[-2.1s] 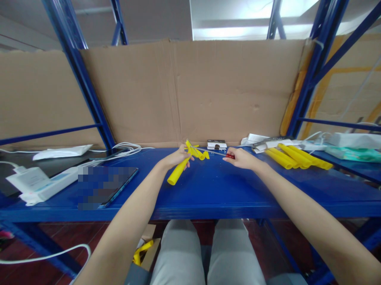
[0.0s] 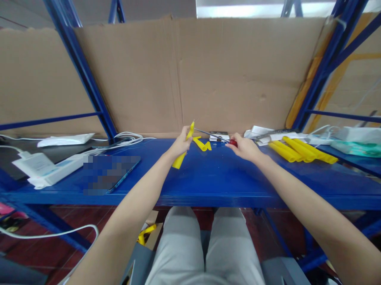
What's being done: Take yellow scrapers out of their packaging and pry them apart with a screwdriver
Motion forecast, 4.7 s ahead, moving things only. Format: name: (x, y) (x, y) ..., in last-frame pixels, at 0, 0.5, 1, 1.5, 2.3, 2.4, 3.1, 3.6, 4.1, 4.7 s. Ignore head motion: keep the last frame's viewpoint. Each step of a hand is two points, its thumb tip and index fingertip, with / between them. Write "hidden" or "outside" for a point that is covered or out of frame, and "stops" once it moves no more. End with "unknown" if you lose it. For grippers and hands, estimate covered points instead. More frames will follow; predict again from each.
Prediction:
left hand: (192, 136)/(193, 129) (191, 138)/(193, 128) (192, 135)/(193, 120) stops
right hand: (227, 144)/(229, 139) (228, 145)/(229, 143) (226, 145)/(228, 144) (226, 146)/(227, 146) (222, 150)/(225, 149) stops

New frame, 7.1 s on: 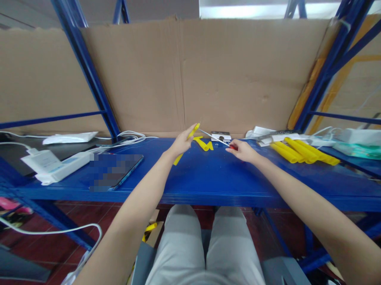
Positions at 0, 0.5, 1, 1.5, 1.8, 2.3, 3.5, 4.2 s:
yellow plastic scraper: (186, 145) (185, 145) (185, 150) (184, 153) (184, 154) (184, 154) (183, 150) (188, 153)
red-handled screwdriver: (221, 142) (222, 142) (223, 145) (223, 148) (225, 149) (226, 151) (223, 155) (238, 157)
left hand: (194, 136)/(196, 123) (192, 137)/(196, 124) (195, 141)/(196, 130) (195, 146)/(197, 135) (196, 147)/(197, 136) (195, 147)/(198, 136) (191, 140)/(193, 134) (199, 143)/(200, 136)
right hand: (226, 148)/(229, 149) (226, 148)/(229, 149) (227, 153)/(233, 149) (229, 155)/(234, 151) (230, 155)/(234, 151) (230, 156)/(233, 153) (229, 158)/(230, 156) (222, 150)/(222, 148)

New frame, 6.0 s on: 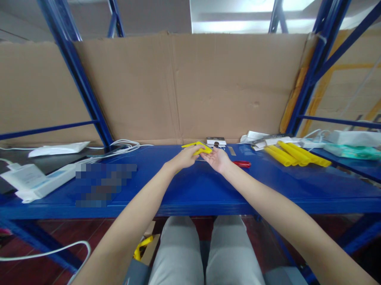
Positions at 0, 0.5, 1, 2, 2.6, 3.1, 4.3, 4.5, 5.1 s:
yellow plastic scraper: (195, 152) (186, 163) (185, 163) (186, 163) (187, 163) (188, 164) (181, 155) (180, 154) (179, 152)
left hand: (198, 155)/(207, 150) (199, 153)/(202, 145) (201, 154)/(202, 145) (201, 153)/(201, 146) (201, 155)/(202, 147) (201, 153)/(201, 145) (188, 143)/(186, 136) (186, 141)/(183, 136) (182, 140)/(179, 134)
right hand: (213, 148)/(205, 144) (203, 147)/(204, 146) (202, 147)/(203, 148) (203, 147)/(203, 148) (204, 150)/(203, 149) (204, 147)/(204, 147) (220, 146)/(215, 146) (230, 147)/(226, 150) (225, 148)/(223, 149)

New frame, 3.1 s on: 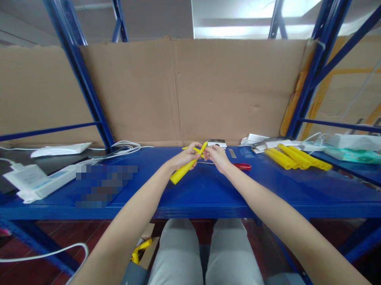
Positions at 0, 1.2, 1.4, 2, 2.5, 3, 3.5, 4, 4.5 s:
yellow plastic scraper: (188, 165) (182, 157) (180, 155) (179, 154) (176, 152) stops
left hand: (201, 155)/(202, 147) (189, 145)/(187, 138) (186, 143)/(183, 138) (183, 142)/(180, 136) (176, 140)/(173, 133) stops
right hand: (204, 149)/(205, 149) (220, 148)/(216, 148) (230, 149)/(227, 152) (226, 151)/(224, 152) (194, 160)/(193, 161) (185, 160)/(184, 162) (198, 150)/(196, 153) (216, 152)/(214, 153) (214, 151)/(211, 153)

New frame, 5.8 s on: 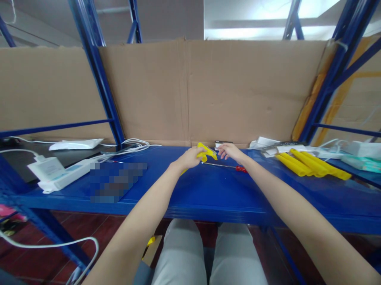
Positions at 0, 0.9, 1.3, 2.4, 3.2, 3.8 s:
yellow scraper cover plate: (206, 149) (213, 154) (213, 155) (218, 145) (219, 150) hidden
left hand: (201, 157)/(207, 153) (206, 163)/(213, 159) (206, 162)/(213, 157) (197, 159)/(205, 152) (194, 156)/(199, 148) (195, 157)/(201, 148)
right hand: (220, 149)/(215, 150) (214, 156)/(214, 157) (214, 156)/(214, 153) (222, 144)/(220, 147) (217, 146)/(218, 144) unknown

